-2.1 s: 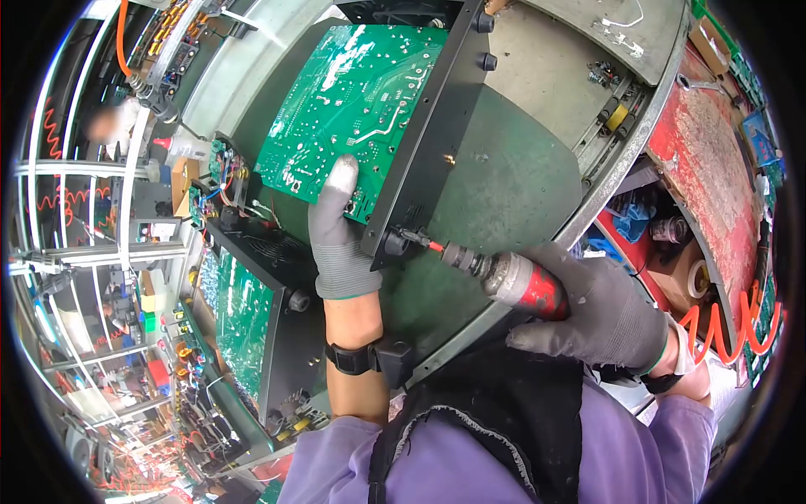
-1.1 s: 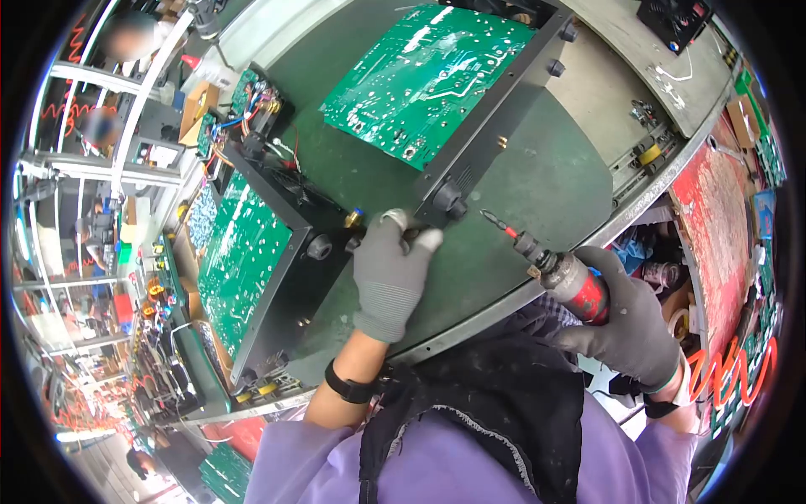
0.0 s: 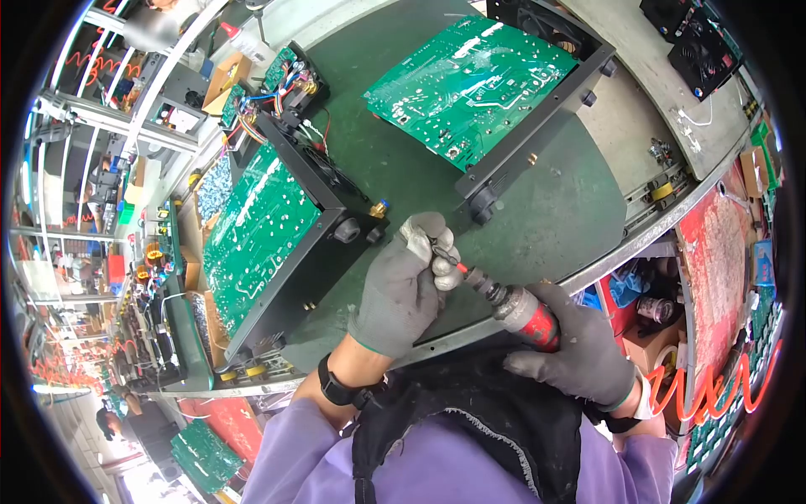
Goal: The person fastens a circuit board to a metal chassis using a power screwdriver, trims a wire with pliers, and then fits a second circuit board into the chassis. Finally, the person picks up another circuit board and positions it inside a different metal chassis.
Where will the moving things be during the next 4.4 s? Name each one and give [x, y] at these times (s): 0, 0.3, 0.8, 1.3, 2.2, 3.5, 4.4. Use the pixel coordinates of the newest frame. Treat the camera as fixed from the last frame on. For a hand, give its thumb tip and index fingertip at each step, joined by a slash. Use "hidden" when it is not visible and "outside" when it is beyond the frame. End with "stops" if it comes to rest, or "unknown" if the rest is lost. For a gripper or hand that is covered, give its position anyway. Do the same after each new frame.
red and silver power screwdriver: [521, 312] [523, 309] [537, 304] [683, 202] [701, 92] [708, 182] hidden
black chassis with large green circuit board: [491, 101] [491, 101] [491, 101] [494, 97] [508, 85] [587, 27] [587, 27]
left hand: [419, 232]/[434, 224] [419, 231]/[434, 226] [433, 236]/[454, 228] [480, 26]/[448, 18] outside/[480, 11] outside [398, 272]/[392, 254]
right hand: [509, 368]/[531, 292] [508, 365]/[531, 291] [533, 365]/[529, 289] [661, 289]/[636, 228] [655, 176]/[660, 152] [702, 216]/[720, 185] [445, 306]/[432, 261]

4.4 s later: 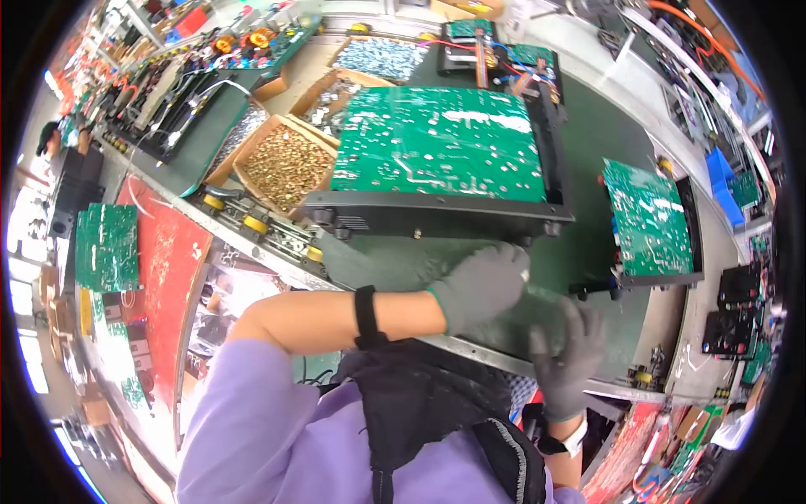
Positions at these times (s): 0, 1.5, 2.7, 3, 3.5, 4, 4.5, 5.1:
black chassis with large green circuit board: [443, 161] [443, 161] [601, 228] [621, 231] [630, 186] [626, 176] [623, 180] [612, 161]
left hand: [507, 278]/[515, 262] [506, 341]/[518, 337] [572, 288]/[581, 232] [547, 358]/[606, 301] [618, 78]/[600, 51] [596, 76]/[569, 70] [577, 129]/[599, 117] [485, 204]/[510, 198]
right hand: [538, 331]/[570, 298] [614, 313]/[623, 298] [679, 232]/[688, 222] [663, 191]/[656, 172] [603, 332]/[672, 267] [674, 248]/[701, 221] [666, 236]/[672, 213] [652, 227]/[663, 207]

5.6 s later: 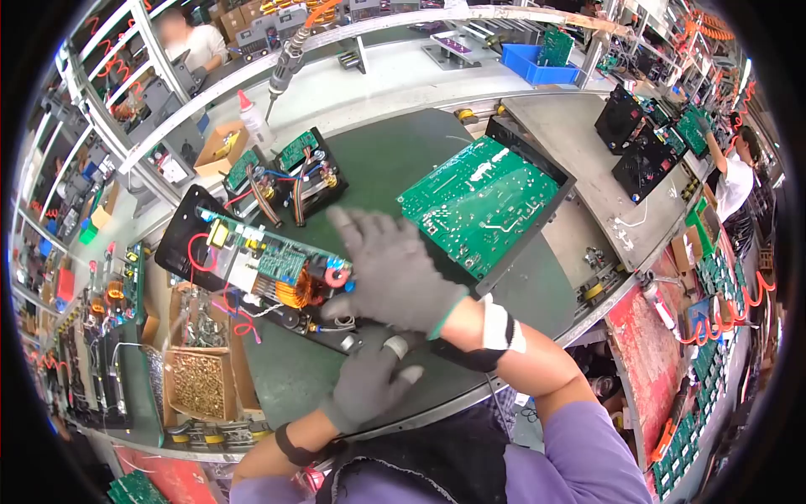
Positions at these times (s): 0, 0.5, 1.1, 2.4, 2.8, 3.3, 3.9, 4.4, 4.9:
black chassis with large green circuit board: [489, 210] [489, 210] [422, 230] [468, 212] [477, 212] [494, 185] [475, 195] [474, 184] [546, 163]
black chassis with large green circuit board: [258, 271] [238, 284] stops
left hand: [416, 373]/[414, 345] [382, 349]/[377, 313] [391, 312]/[388, 288] [472, 340]/[484, 302] [414, 380]/[423, 333] [411, 387]/[424, 332] [423, 382]/[431, 337] [429, 383]/[436, 333] [464, 363]/[474, 317]
right hand: [331, 305]/[342, 203] [285, 313]/[301, 227] [428, 194]/[442, 139] [559, 260]/[530, 251] [530, 271]/[522, 267] [566, 202]/[549, 192] [540, 227]/[532, 213] [548, 197]/[532, 179] [574, 248]/[583, 224]

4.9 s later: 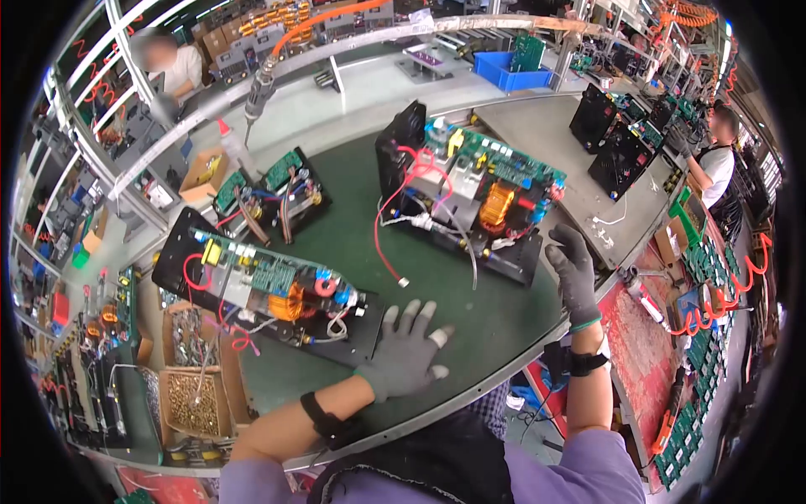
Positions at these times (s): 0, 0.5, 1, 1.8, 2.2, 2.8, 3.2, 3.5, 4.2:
black panel with small circuit board and wires: [239, 205] [239, 205] [239, 205] [278, 185] [211, 177] [379, 370] [492, 376] [489, 375] [488, 354]
left hand: [443, 371]/[449, 326] [431, 419]/[441, 388] [237, 305]/[243, 301] [256, 196]/[249, 201] [185, 181]/[163, 176] [337, 348]/[347, 287] [505, 332]/[521, 315] [461, 341]/[462, 305] [467, 353]/[452, 341]
right hand: [545, 251]/[554, 227] [457, 328]/[462, 300] [451, 325]/[451, 298] [451, 315]/[448, 300] [455, 317]/[451, 303] [594, 347]/[504, 238] [549, 424]/[515, 401] [526, 433]/[511, 408] [502, 399]/[480, 377]

